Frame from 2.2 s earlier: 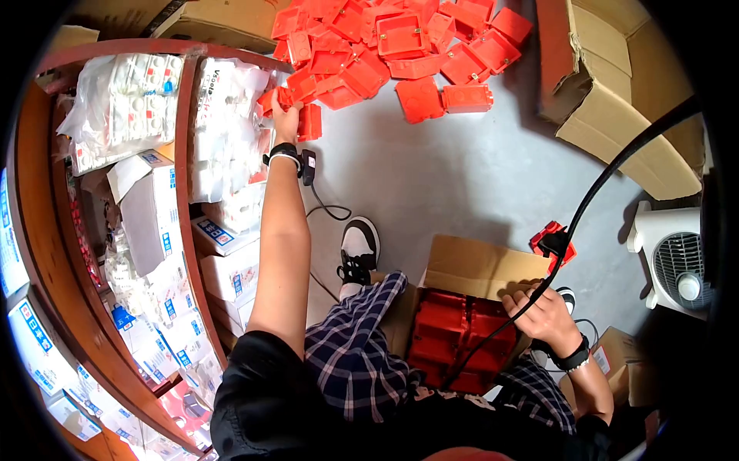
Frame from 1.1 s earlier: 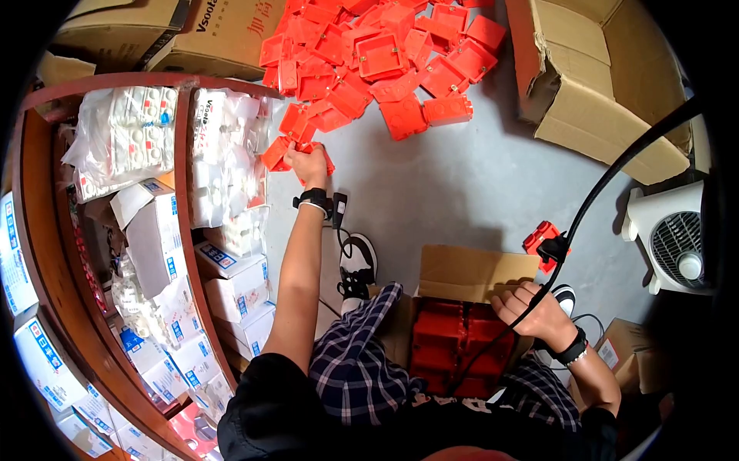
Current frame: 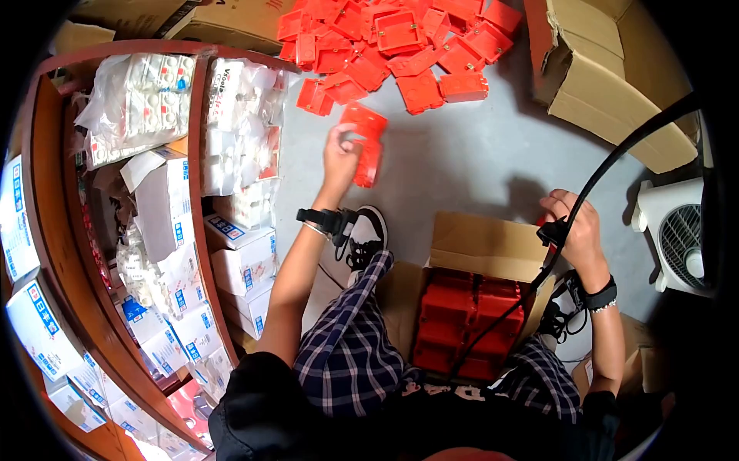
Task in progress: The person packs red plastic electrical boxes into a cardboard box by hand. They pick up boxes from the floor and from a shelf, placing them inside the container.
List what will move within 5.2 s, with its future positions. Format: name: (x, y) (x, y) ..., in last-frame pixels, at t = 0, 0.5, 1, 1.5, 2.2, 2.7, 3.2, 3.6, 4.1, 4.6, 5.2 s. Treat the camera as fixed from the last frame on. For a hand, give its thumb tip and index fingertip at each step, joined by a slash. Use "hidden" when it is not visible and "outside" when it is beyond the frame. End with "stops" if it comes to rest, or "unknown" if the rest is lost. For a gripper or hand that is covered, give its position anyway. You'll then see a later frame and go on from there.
red plastic electrical box: (364, 120) (422, 127) (430, 130) (430, 130) (430, 130) (430, 130) (430, 130) (431, 124) (421, 143) (392, 147) (375, 148)
red plastic electrical box: (367, 163) (403, 165) (421, 183) stops
red plastic electrical box: (315, 97) (315, 97) (313, 95) (323, 129) (382, 131) (381, 130) (371, 127) stops
red plastic electrical box: (344, 88) (344, 88) (344, 88) (344, 88) (344, 88) (340, 118) stops
left hand: (358, 143)/(351, 125) (422, 168)/(432, 149) (330, 101)/(316, 89) (313, 129)/(313, 130) (372, 127)/(370, 127) (370, 126)/(370, 121) (417, 128)/(410, 108) (455, 149)/(442, 141) (407, 152)/(403, 146) (398, 165)/(387, 140) (374, 165)/(359, 129)
right hand: (550, 210)/(547, 200) (539, 214)/(539, 210) (545, 219)/(548, 218) (551, 222)/(553, 219) (553, 206)/(553, 200) (556, 206)/(556, 198) (553, 208)/(553, 200) (549, 220)/(545, 202) (551, 214)/(554, 207) stops

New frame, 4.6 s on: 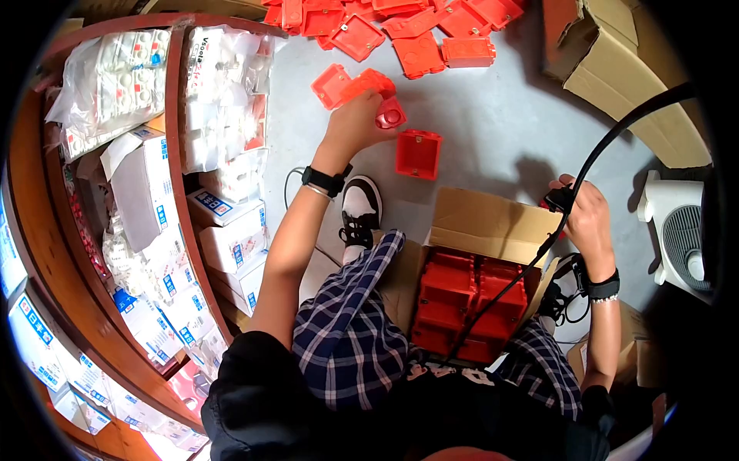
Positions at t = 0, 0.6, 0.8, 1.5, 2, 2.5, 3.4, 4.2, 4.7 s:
red plastic electrical box: (388, 112) (369, 114) (369, 121) (369, 122) (375, 116) (353, 117) (337, 105) (366, 137) (363, 138)
left hand: (394, 131)/(381, 105) (367, 132)/(351, 93) (365, 147)/(345, 103) (372, 141)/(350, 114) (373, 135)/(354, 110) (361, 134)/(338, 106) (327, 129)/(317, 92) (366, 152)/(346, 125) (359, 104)/(341, 79)

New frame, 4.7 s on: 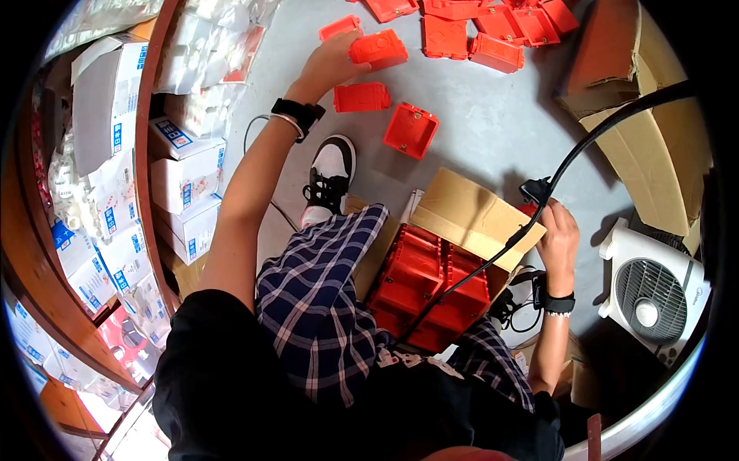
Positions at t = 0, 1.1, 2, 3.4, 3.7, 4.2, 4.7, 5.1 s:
red plastic electrical box: (361, 97) (381, 105) (400, 147) (457, 262) (457, 261) (447, 241) (450, 236) (454, 250)
red plastic electrical box: (379, 50) (414, 101) (466, 164) (506, 261) (501, 259) (499, 255) (500, 249) (509, 255)
red plastic electrical box: (530, 207) (531, 208) (541, 230) (547, 219) stops
left hand: (369, 62)/(360, 32) (391, 122)/(399, 86) (407, 168)/(393, 119) (446, 274)/(491, 247) (455, 270)/(497, 245) (435, 262)/(463, 232) (441, 253)/(470, 220) (443, 272)/(465, 233)
right hand: (539, 213)/(540, 202) (538, 214)/(541, 200) (533, 230)/(554, 213) (505, 275)/(521, 246) (503, 278)/(516, 248) (500, 277)/(521, 247) (502, 274)/(521, 243) (508, 280)/(527, 246)

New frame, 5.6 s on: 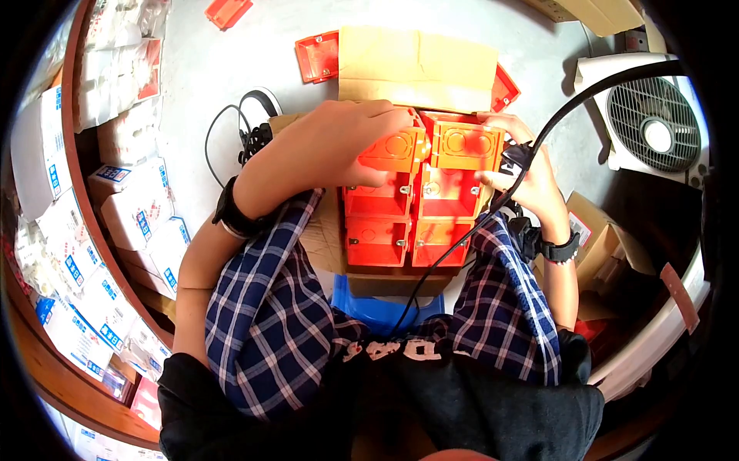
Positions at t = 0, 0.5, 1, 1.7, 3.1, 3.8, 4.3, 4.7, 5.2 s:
red plastic electrical box: (390, 142) (385, 141) (379, 142) (376, 155) (376, 117) (388, 122) (364, 107) (364, 107) (388, 114)
red plastic electrical box: (464, 142) (462, 140) (464, 140) (466, 142) (461, 123) (476, 113) (496, 90) (487, 95) (474, 109)
left hand: (382, 169)/(403, 118) (376, 168)/(403, 114) (362, 176)/(391, 108) (350, 178)/(373, 127) (358, 144)/(362, 87) (397, 141)/(408, 123) (447, 153)/(438, 129) (439, 159)/(444, 135) (393, 121)/(399, 99)
right hand: (481, 172)/(484, 122) (480, 171)/(482, 120) (479, 175)/(487, 119) (481, 176)/(489, 122) (472, 150)/(479, 101) (500, 151)/(514, 96) (518, 127)/(532, 86) (511, 138)/(521, 92) (499, 154)/(511, 98)

